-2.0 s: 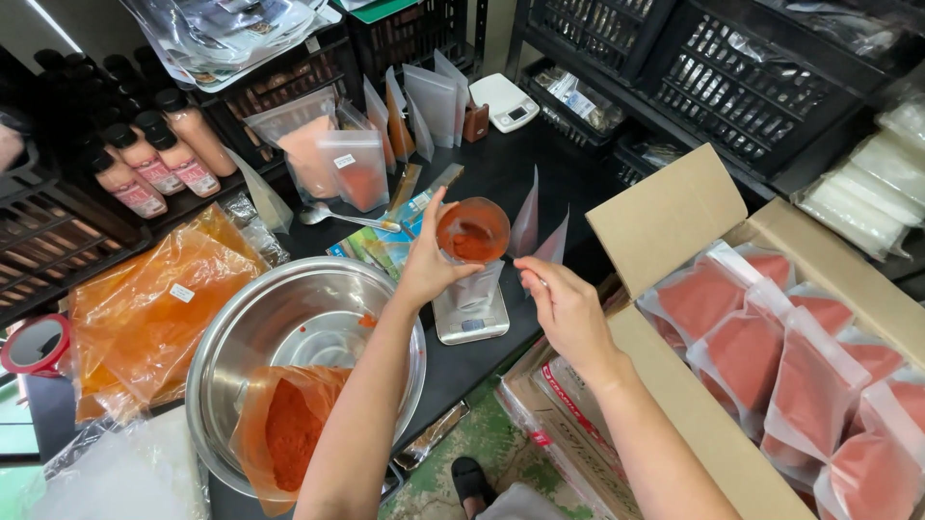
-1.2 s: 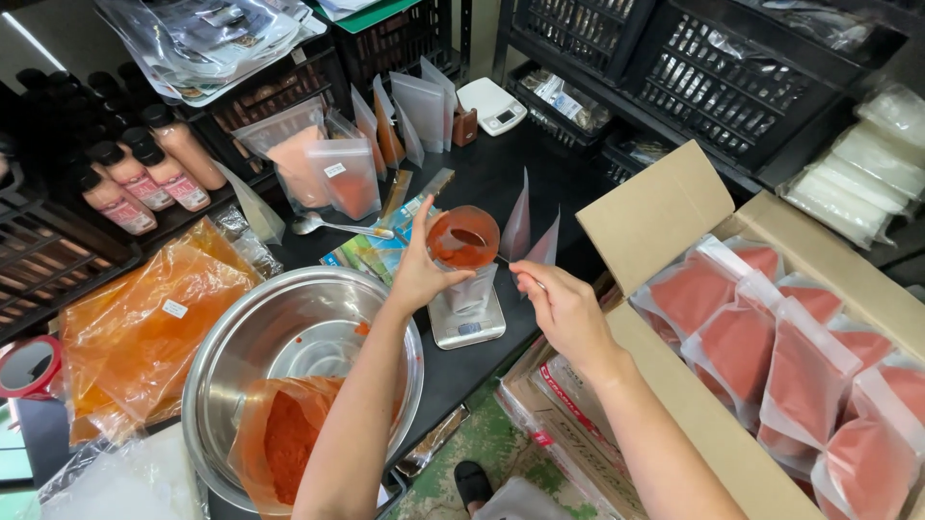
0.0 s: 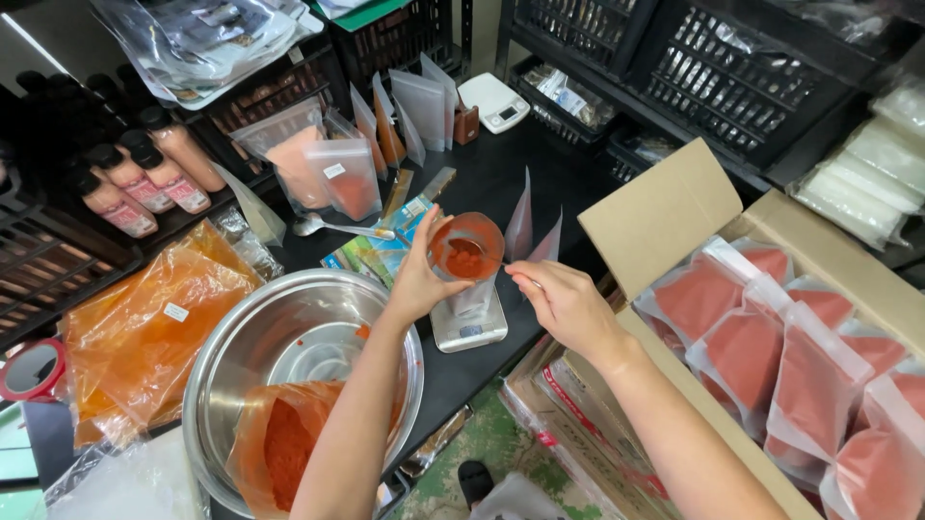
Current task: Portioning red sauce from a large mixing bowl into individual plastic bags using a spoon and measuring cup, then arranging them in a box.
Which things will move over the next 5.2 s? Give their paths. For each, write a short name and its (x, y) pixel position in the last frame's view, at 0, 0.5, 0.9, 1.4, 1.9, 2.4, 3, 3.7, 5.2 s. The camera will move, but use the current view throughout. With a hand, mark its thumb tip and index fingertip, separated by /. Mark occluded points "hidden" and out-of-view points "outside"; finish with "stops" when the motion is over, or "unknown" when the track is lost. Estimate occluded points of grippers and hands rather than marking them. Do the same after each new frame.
clear plastic funnel stained red: (465, 248) (467, 250) (464, 248) (465, 251) (471, 244) (475, 246) (474, 250) (475, 248) (455, 233)
large metal spoon: (503, 266) (508, 264) (504, 246) (491, 255) (495, 259) (505, 265) (507, 270) (511, 260) (494, 226)
left hand: (471, 285)/(435, 203) (473, 286)/(437, 206) (474, 286)/(438, 204) (477, 288)/(454, 217) (481, 276)/(453, 211) (485, 282)/(460, 215) (484, 285)/(454, 217) (486, 285)/(455, 213) (467, 268)/(425, 193)
right hand: (515, 275)/(502, 267) (541, 276)/(521, 266) (543, 251)/(537, 247) (522, 255)/(519, 259) (526, 258)/(532, 280) (532, 279)/(534, 279) (533, 287)/(536, 285) (536, 265)/(559, 277) (506, 228)/(511, 232)

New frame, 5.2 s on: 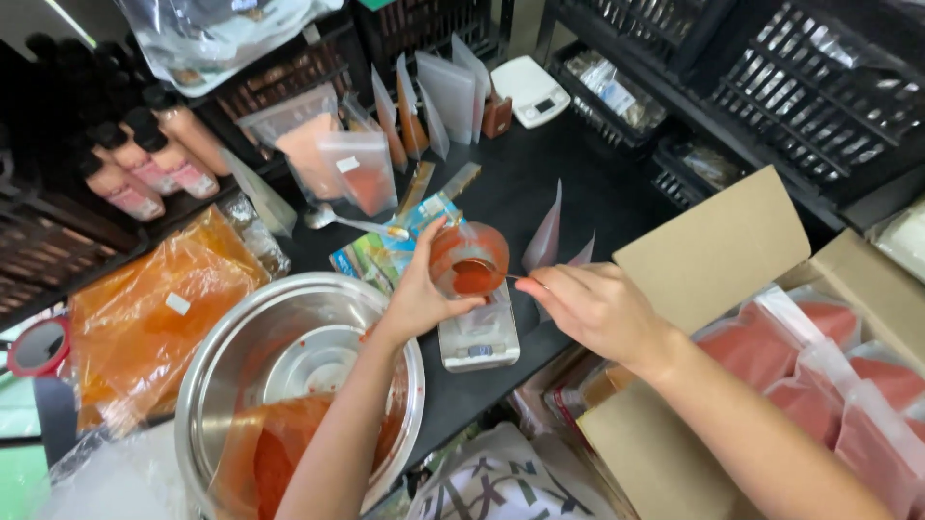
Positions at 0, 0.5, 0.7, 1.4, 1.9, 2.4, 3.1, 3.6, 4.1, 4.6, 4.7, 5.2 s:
large metal spoon: (512, 277) (515, 286) (519, 281) (521, 286) (523, 293) (528, 293) (556, 223) (505, 167) (480, 222) (472, 247) (471, 247) (474, 224)
left hand: (479, 303)/(439, 214) (479, 307)/(440, 220) (476, 305)/(435, 219) (478, 309)/(431, 221) (483, 315)/(439, 223) (483, 316)/(440, 223) (466, 300)/(410, 215) (481, 300)/(422, 205) stops
right hand: (525, 282)/(531, 286) (533, 287)/(535, 293) (539, 287)/(541, 293) (551, 291)/(553, 298) (548, 305)/(550, 311) (552, 306)/(552, 305) (640, 239)/(623, 235) (497, 256)/(488, 219) (459, 268)/(463, 259) (463, 265)/(468, 263) (464, 265)/(472, 261) (465, 258)/(473, 253)

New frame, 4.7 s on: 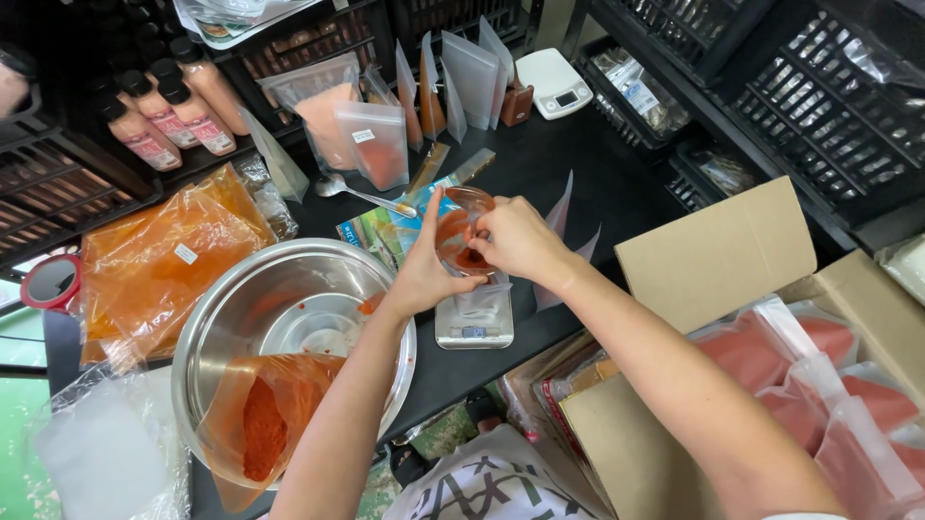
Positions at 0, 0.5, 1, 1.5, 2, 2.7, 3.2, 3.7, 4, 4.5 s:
clear plastic funnel stained red: (464, 231) (465, 240) (470, 232) (475, 247) (412, 213) (32, 412) (72, 425) (110, 390) (138, 351) (356, 251)
large metal spoon: (480, 228) (485, 205) (502, 194) (557, 202) (532, 195) (305, 350) (274, 425) (319, 435) (327, 425) (459, 408)
left hand: (484, 281)/(439, 182) (483, 279)/(437, 179) (481, 273)/(429, 172) (485, 287)/(435, 181) (438, 263)/(352, 167) (125, 448)/outside (146, 456)/(16, 384) (169, 417)/(69, 342) (198, 381)/(96, 290) (383, 298)/(326, 187)
right hand: (471, 246)/(479, 243) (472, 238)/(481, 234) (485, 218)/(488, 215) (584, 222)/(584, 246) (584, 198)/(595, 232) (361, 364)/(361, 350) (278, 448)/(277, 437) (361, 435)/(345, 438) (392, 428)/(373, 432) (529, 439)/(509, 433)

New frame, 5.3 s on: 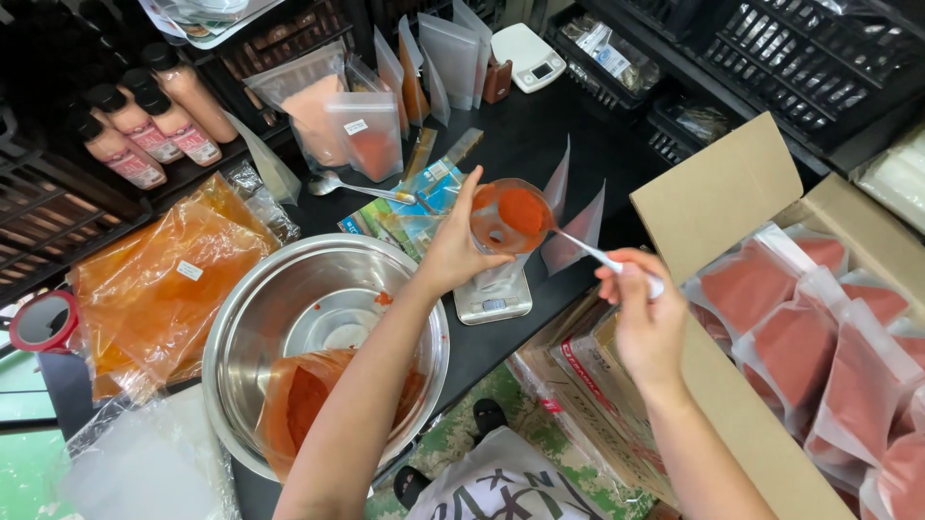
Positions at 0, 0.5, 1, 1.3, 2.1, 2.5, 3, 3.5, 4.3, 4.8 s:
clear plastic funnel stained red: (509, 218) (509, 217) (455, 197) (281, 226) (246, 421) stops
large metal spoon: (578, 244) (544, 262) (630, 272) (582, 339) (356, 422) (350, 419) (327, 427) (341, 410) (363, 421) (375, 415)
left hand: (514, 259)/(478, 161) (514, 257)/(480, 160) (479, 237)/(419, 153) (323, 259)/(243, 177) (291, 307)/(247, 237) (338, 290)/(338, 267) (199, 421)/(208, 399) (217, 469)/(227, 437) (206, 468)/(228, 432) (215, 457)/(239, 423)
right hand: (628, 265)/(609, 259) (565, 292)/(548, 281) (721, 311)/(700, 300) (681, 352)/(647, 353) (422, 391)/(405, 387) (386, 456)/(384, 415) (358, 432)/(348, 429) (371, 422)/(361, 424) (422, 415)/(407, 423) (433, 414)/(419, 421)

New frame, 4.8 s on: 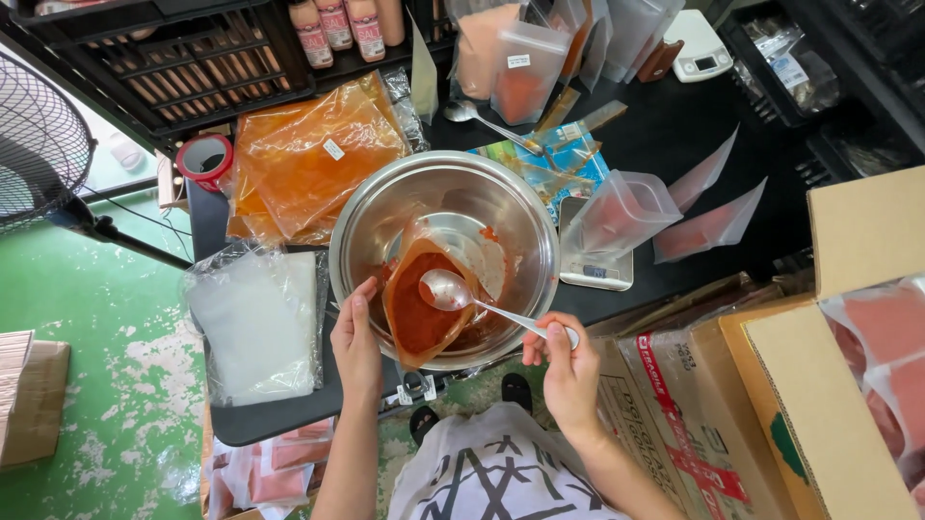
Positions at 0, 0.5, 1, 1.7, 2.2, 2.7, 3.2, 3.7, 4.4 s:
large metal spoon: (497, 311) (583, 303) (697, 217) (461, 314) (446, 320) (461, 314) (451, 315) (580, 295) (715, 218)
left hand: (357, 296)/(374, 280) (348, 301)/(365, 286) (340, 308)/(357, 292) (358, 323)/(369, 302) (369, 331)/(381, 305) (375, 334)/(385, 307) (377, 334)/(383, 309) (378, 331)/(382, 309) (373, 338)/(376, 311)
right hand: (554, 326)/(536, 329) (652, 319)/(634, 317) (729, 252)/(712, 246) (484, 343)/(475, 337) (463, 340)/(457, 336) (501, 323)/(487, 325) (487, 320)/(474, 322) (654, 307)/(640, 300) (763, 249)/(746, 243)

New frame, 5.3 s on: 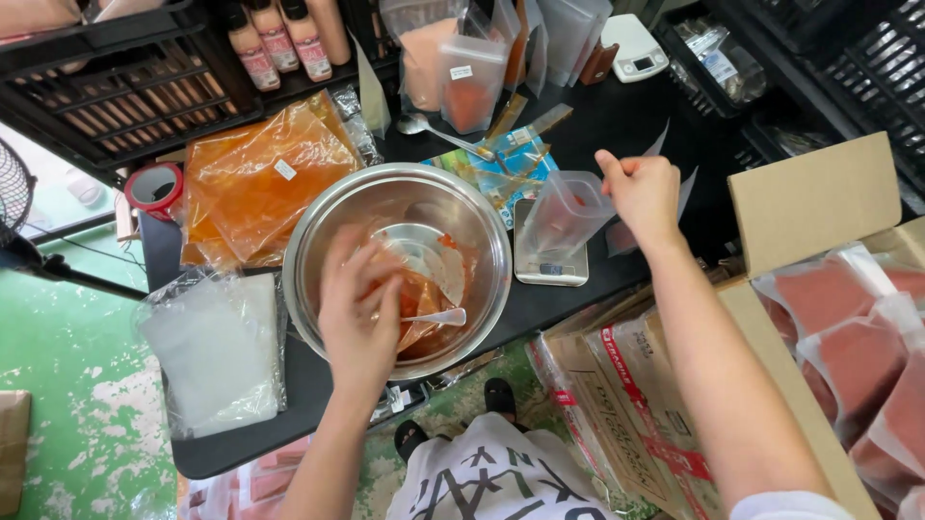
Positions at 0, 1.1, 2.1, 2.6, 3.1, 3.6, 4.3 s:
frosted zip pouch of red powder: (565, 217) (550, 226) (620, 211) (629, 213) (630, 199) (867, 340) outside
frosted zip pouch of red powder: (658, 143) (658, 143) (658, 143) (658, 143) (628, 160) (796, 151) (856, 265)
frosted zip pouch of red powder: (629, 231) (629, 231) (629, 231) (629, 231) (668, 186) outside outside
left hand: (392, 282)/(372, 240) (536, 201)/(528, 208) (605, 169)/(601, 169) (682, 145)/(648, 167) (636, 149)/(625, 165) (857, 88)/(847, 121) (840, 281)/(801, 304)
right hand: (600, 156)/(602, 188) (556, 200)/(561, 209) (661, 221)/(665, 225) (646, 216)/(654, 229) (661, 201)/(655, 209) outside (921, 380)/(901, 375)

